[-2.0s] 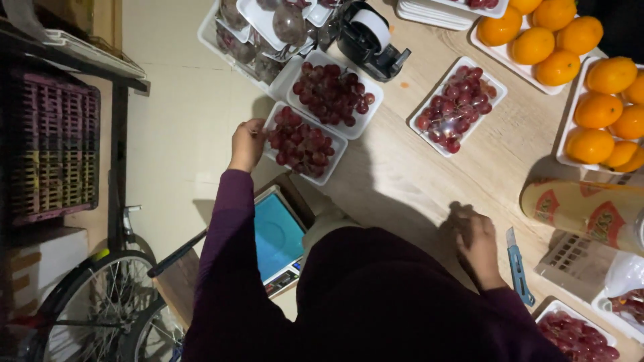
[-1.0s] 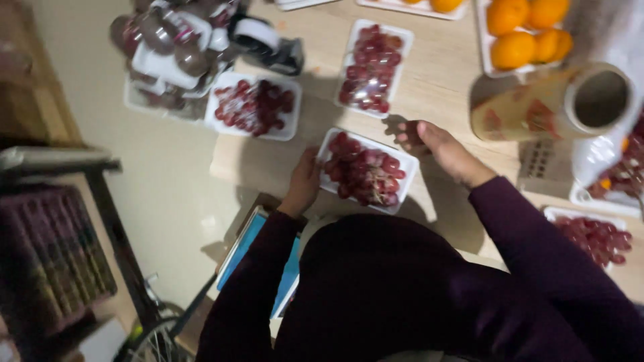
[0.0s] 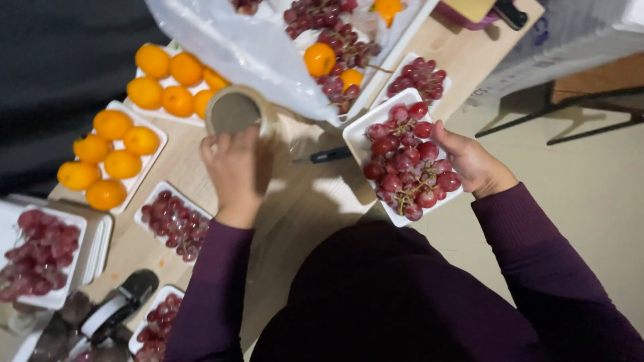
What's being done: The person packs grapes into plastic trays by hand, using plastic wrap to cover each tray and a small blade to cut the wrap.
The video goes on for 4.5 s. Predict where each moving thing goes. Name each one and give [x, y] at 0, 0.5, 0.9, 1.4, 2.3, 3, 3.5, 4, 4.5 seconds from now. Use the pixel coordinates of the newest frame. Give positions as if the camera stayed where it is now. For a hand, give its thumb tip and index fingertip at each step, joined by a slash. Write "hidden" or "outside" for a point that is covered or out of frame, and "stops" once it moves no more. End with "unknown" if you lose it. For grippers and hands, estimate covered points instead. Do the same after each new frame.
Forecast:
white foam tray of red grapes: [404, 158] [419, 127] [362, 115] [352, 116] [364, 121] [364, 125] [367, 123] [368, 119] [364, 118]
yellow roll of plastic wrap with red logos: [245, 136] [259, 199] [295, 239] [290, 235] stops
left hand: [259, 146]/[258, 136] [220, 217]/[215, 205] [261, 293]/[253, 254] [291, 244]/[279, 229] [285, 232]/[280, 230] [300, 236]/[295, 233] [289, 228]/[282, 234] [287, 231]/[286, 233] [294, 229]/[290, 221]
right hand: [431, 116]/[402, 129] [453, 100]/[420, 102] [384, 84]/[360, 86] [372, 85]/[348, 87] [388, 91]/[359, 90] [389, 95]/[357, 93] [394, 91]/[363, 91] stops

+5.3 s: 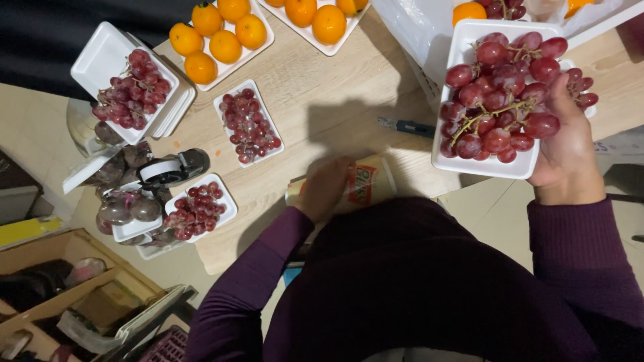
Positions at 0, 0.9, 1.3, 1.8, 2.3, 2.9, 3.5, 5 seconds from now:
white foam tray of red grapes: [497, 99] [363, 104] [337, 106] [329, 125] [341, 167] [336, 150] stops
yellow roll of plastic wrap with red logos: [340, 187] [347, 195] [348, 197] [355, 201] stops
left hand: [348, 178]/[352, 167] [346, 188]/[342, 187] [369, 209]/[354, 201] [352, 181]/[349, 156] [327, 130]/[321, 138] [310, 86]/[311, 82] [310, 84]/[316, 86] [283, 139]/[281, 133]
right hand: [563, 72]/[509, 62] [396, 80]/[361, 71] [363, 82]/[344, 89] [355, 114]/[339, 118] [344, 136]/[346, 139] [356, 128]/[346, 126] [331, 87]/[332, 93] [319, 93]/[326, 107]

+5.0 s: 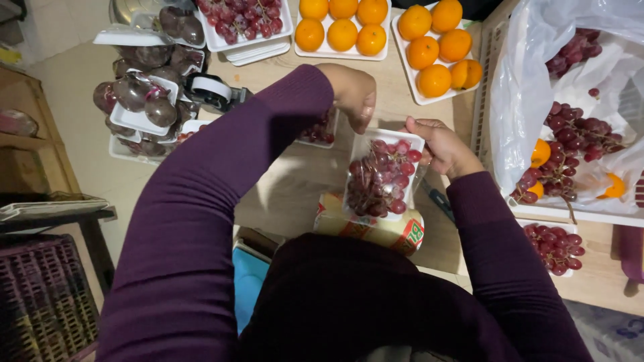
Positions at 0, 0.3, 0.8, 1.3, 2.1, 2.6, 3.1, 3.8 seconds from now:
white foam tray of red grapes: [382, 175] [383, 175] [382, 172] [386, 174] [385, 167] [385, 166] [385, 165] [398, 162]
yellow roll of plastic wrap with red logos: [369, 225] [369, 225] [369, 225] [369, 225] [369, 225] [369, 225] [369, 225] [407, 205]
left hand: [362, 136]/[362, 130] [377, 119]/[369, 116] [373, 109]/[372, 113] [381, 107]/[380, 112] [373, 161]/[367, 156] [364, 118]/[379, 132] [363, 113]/[376, 126] [392, 94]/[397, 128]
right hand: [406, 121]/[401, 136] [407, 121]/[393, 132] [403, 118]/[405, 136] [419, 115]/[414, 134] [401, 149]/[403, 160] [398, 158]/[400, 170] [419, 177]/[419, 180] [440, 175]/[426, 176]

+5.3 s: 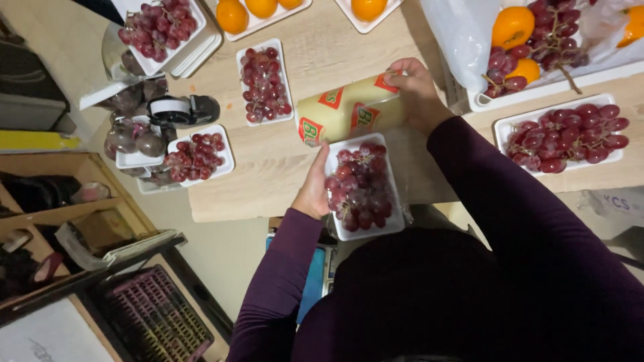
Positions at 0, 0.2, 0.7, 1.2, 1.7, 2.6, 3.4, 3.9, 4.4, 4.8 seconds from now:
white foam tray of red grapes: [362, 187] [368, 186] [370, 193] [379, 198] [384, 194] [363, 197] [343, 185] [327, 182] [324, 168] [326, 174]
yellow roll of plastic wrap with red logos: [349, 110] [355, 111] [364, 121] stops
blue utility knife: [437, 131] [437, 131] [437, 131] [437, 131] [437, 131] [421, 112] [388, 100] [383, 130] [410, 112] [395, 114]
left hand: [327, 141]/[365, 156] [333, 138]/[366, 155] [334, 145]/[375, 163] [333, 138]/[380, 163] [323, 149]/[332, 168] [345, 145]/[362, 148] [327, 132]/[339, 143] [323, 119]/[341, 141] [323, 102]/[335, 128] [313, 163]/[321, 111]
right hand: [386, 78]/[395, 70] [388, 78]/[395, 68] [429, 140]/[410, 152] [399, 114]/[358, 146] [383, 135]/[368, 138] [425, 142]/[433, 121] [422, 97]/[403, 94] [379, 101]/[362, 111] [440, 93]/[431, 112] [415, 107]/[415, 111]

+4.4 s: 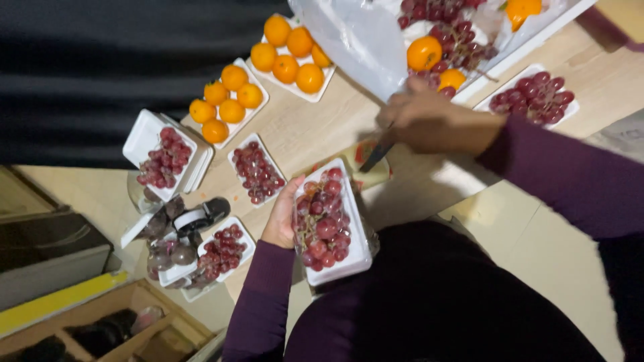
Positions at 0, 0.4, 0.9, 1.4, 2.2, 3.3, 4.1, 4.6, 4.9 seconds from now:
white foam tray of red grapes: [330, 222] [329, 229] [319, 226] [322, 205] [341, 206] [330, 201] [333, 191] [334, 190] [342, 190]
blue utility knife: [378, 152] [370, 156] hidden hidden [402, 164] [402, 164] hidden hidden hidden
left hand: [307, 171]/[326, 187] [315, 225]/[306, 181] [298, 174]/[323, 179] [273, 172]/[298, 156] [293, 166]/[312, 158] [280, 174]/[321, 180] [267, 181]/[310, 179] [253, 180]/[306, 184] [256, 177]/[310, 174]
right hand: [393, 129]/[393, 145] [382, 145]/[383, 148] [302, 186]/[310, 180] [383, 144]/[369, 130] [340, 120]/[339, 123] [344, 124]/[337, 109] [363, 121]/[364, 127] [365, 113]/[363, 118] [379, 107]/[374, 110]

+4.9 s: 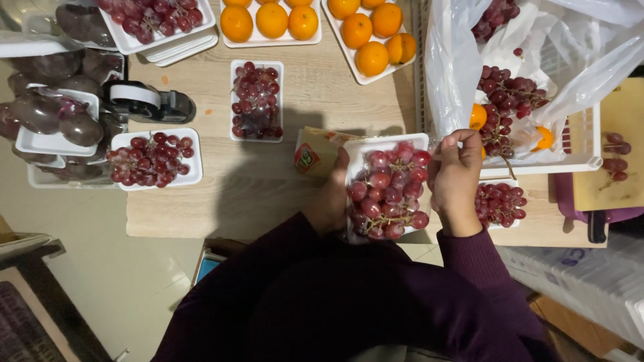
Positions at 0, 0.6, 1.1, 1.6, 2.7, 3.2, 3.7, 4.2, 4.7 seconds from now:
white foam tray of red grapes: [388, 188] [390, 199] [379, 186] [363, 157] [369, 156] [382, 159] [394, 158] [352, 113] [388, 154]
left hand: [340, 124]/[390, 159] [351, 130]/[394, 165] [329, 112]/[381, 149] [296, 122]/[363, 124] [310, 96]/[373, 120] [341, 78]/[394, 110] [321, 100]/[357, 109] [266, 93]/[337, 69] [321, 100]/[382, 110]
right hand: [454, 139]/[450, 138] [425, 149]/[421, 150] [404, 157]/[399, 148] [416, 177]/[412, 174] [399, 157]/[382, 155] [432, 133]/[402, 129] [448, 109]/[421, 127] [396, 159]/[393, 137] [444, 103]/[427, 113]

